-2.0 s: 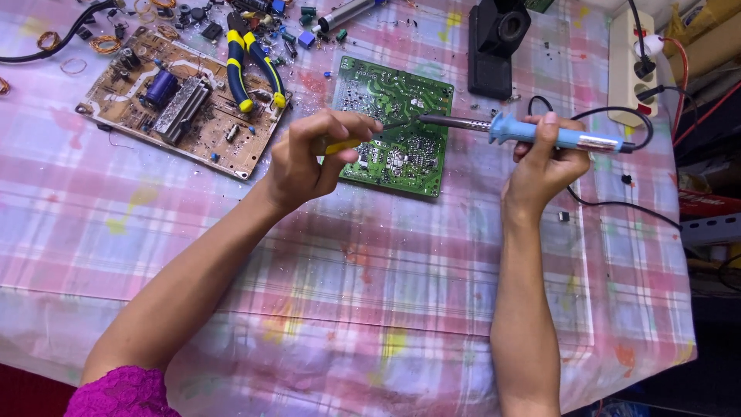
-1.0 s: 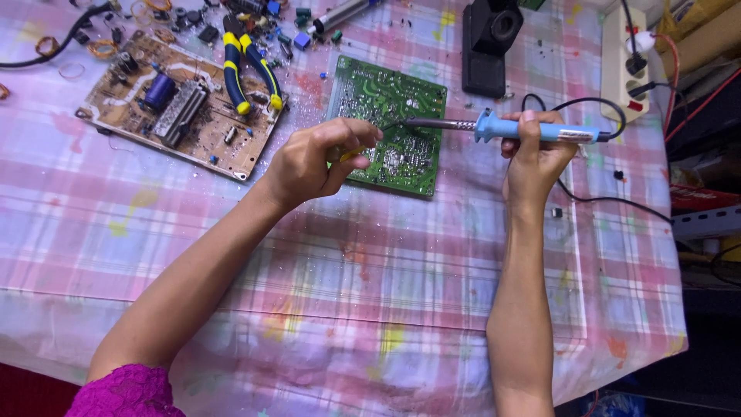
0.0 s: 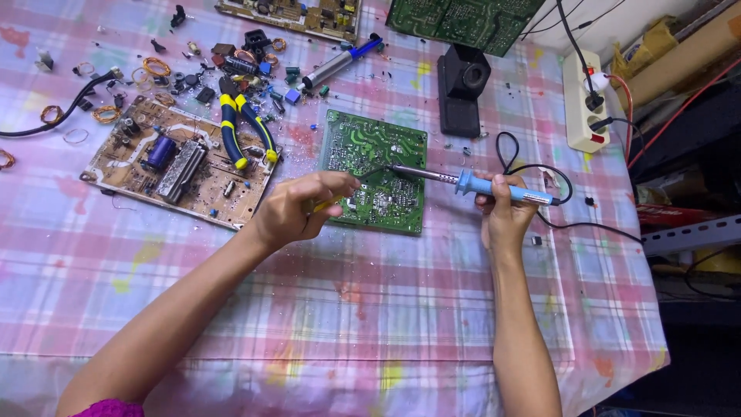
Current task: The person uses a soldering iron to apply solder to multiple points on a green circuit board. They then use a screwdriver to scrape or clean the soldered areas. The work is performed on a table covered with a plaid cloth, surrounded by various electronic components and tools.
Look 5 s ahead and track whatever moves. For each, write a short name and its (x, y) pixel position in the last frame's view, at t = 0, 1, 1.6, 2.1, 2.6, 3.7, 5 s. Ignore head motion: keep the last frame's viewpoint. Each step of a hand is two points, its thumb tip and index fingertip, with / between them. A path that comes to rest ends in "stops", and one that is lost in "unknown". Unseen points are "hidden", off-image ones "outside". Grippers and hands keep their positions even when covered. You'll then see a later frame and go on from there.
left hand: (345, 210)/(330, 197) (353, 226)/(339, 213) (353, 218)/(336, 207) (350, 218)/(333, 207) (353, 216)/(335, 205) (346, 218)/(330, 208) (345, 216)/(329, 206)

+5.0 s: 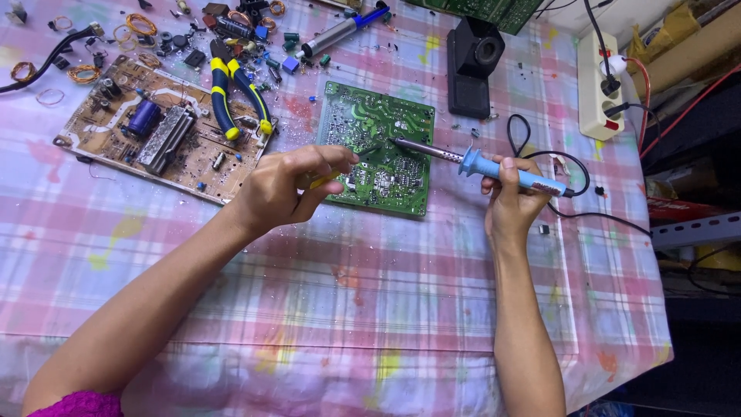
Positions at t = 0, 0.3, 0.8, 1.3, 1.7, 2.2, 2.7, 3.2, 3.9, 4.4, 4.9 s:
blue soldering iron: (483, 166) (485, 166) (483, 163) (486, 163) (479, 169) (549, 143) (512, 87) (497, 90) stops
yellow-handled screwdriver: (330, 176) (330, 177) (328, 178) (329, 176) (328, 174) (327, 177) (322, 176) (367, 217) (527, 222) (470, 208) (450, 165)
left hand: (346, 186)/(329, 174) (346, 188)/(329, 174) (348, 186)/(330, 175) (348, 186)/(330, 175) (346, 182)/(329, 171) (350, 185)/(330, 173) (350, 182)/(331, 172) (379, 265)/(368, 259) (405, 259)/(404, 253) (401, 253)/(399, 246) (397, 245)/(399, 240)
right hand: (507, 156)/(503, 167) (510, 155)/(504, 164) (510, 154)/(503, 163) (512, 153)/(506, 162) (505, 159)/(497, 169) (571, 142)/(567, 143) (506, 87)/(515, 84) (410, 209)/(385, 205) (515, 229)/(503, 221) (471, 214)/(466, 194) (464, 180)/(447, 167)

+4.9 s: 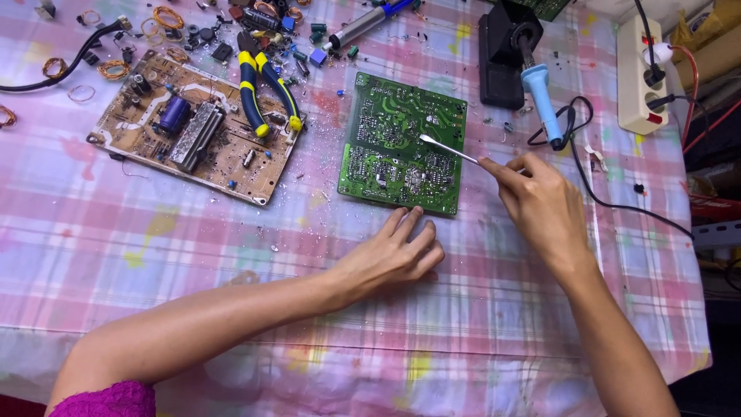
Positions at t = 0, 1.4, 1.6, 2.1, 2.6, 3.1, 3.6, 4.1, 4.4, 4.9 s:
yellow-handled screwdriver: (486, 166) (460, 173) (460, 171) (466, 156) (472, 129) (474, 118) (464, 137) (467, 131) (463, 125) (462, 126)
small green circuit board: (404, 142) (395, 136) (392, 133) (387, 128) stops
left hand: (431, 249)/(432, 243) (410, 213)/(411, 217) (385, 203)/(390, 203) (371, 220)/(383, 206) (372, 221)/(383, 207) (373, 221)/(385, 207) (364, 223)/(374, 214) (369, 220)/(392, 203) (377, 227)/(399, 212) (378, 227)/(394, 216)
right hand: (502, 181)/(484, 167) (464, 189)/(456, 184) (471, 189)/(459, 181) (487, 171)/(461, 161) (501, 134)/(471, 140) (506, 116)/(473, 125) (478, 151)/(465, 148) (476, 141)/(462, 138) (479, 136)/(463, 135) (473, 138)/(460, 139)

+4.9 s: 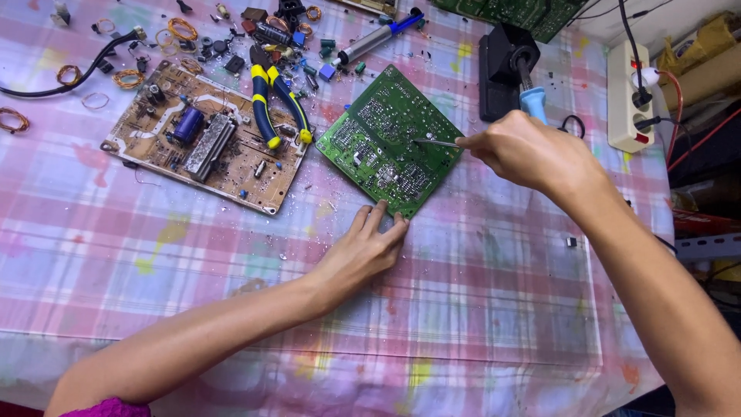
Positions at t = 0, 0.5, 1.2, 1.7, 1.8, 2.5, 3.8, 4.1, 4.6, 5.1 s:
yellow-handled screwdriver: (467, 145) (481, 147) (496, 184) (494, 182) (492, 182) (490, 201) (473, 166) (482, 176) (475, 168) (480, 169)
small green circuit board: (391, 141) (405, 150) (417, 158) (417, 158) (417, 158) (417, 158) (417, 158) (417, 158) (417, 158) (410, 149)
left hand: (384, 238)/(399, 227) (383, 238)/(390, 233) (369, 241)/(388, 227) (369, 240)/(383, 232) (369, 241)/(384, 230) (377, 240)/(386, 235) (377, 237)/(385, 235) (379, 241)/(387, 237) stops
right hand: (477, 157)/(465, 156) (495, 157)/(483, 154) (526, 197)/(490, 175) (507, 190)/(487, 175) (506, 189)/(487, 175) (492, 207)/(479, 194) (491, 179)/(487, 185) (501, 190)/(489, 189) (491, 186)/(484, 178) (493, 179)/(475, 176)

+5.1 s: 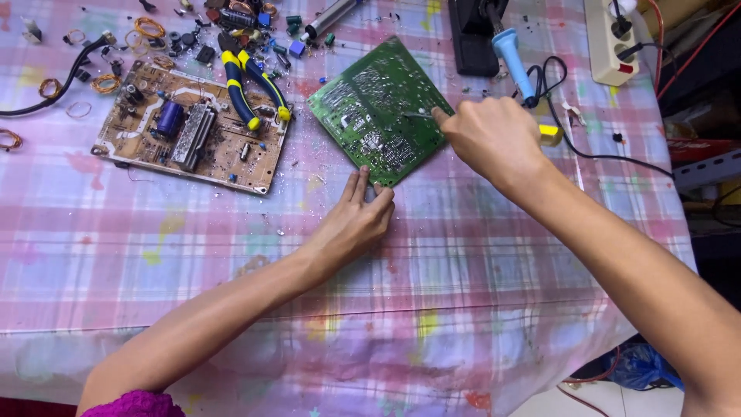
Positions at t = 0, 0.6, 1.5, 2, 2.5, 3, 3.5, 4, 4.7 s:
yellow-handled screwdriver: (454, 119) (451, 115) (449, 125) (441, 122) (442, 121) (443, 119) (430, 122) (441, 114) (441, 102)
right hand: (467, 126)/(451, 128) (469, 118)/(458, 131) (460, 122)/(424, 115) (443, 120)/(427, 119) (441, 119)/(427, 124) (449, 121)/(429, 113) (428, 120)/(423, 119) (451, 115)/(425, 109) (453, 100)/(416, 92)

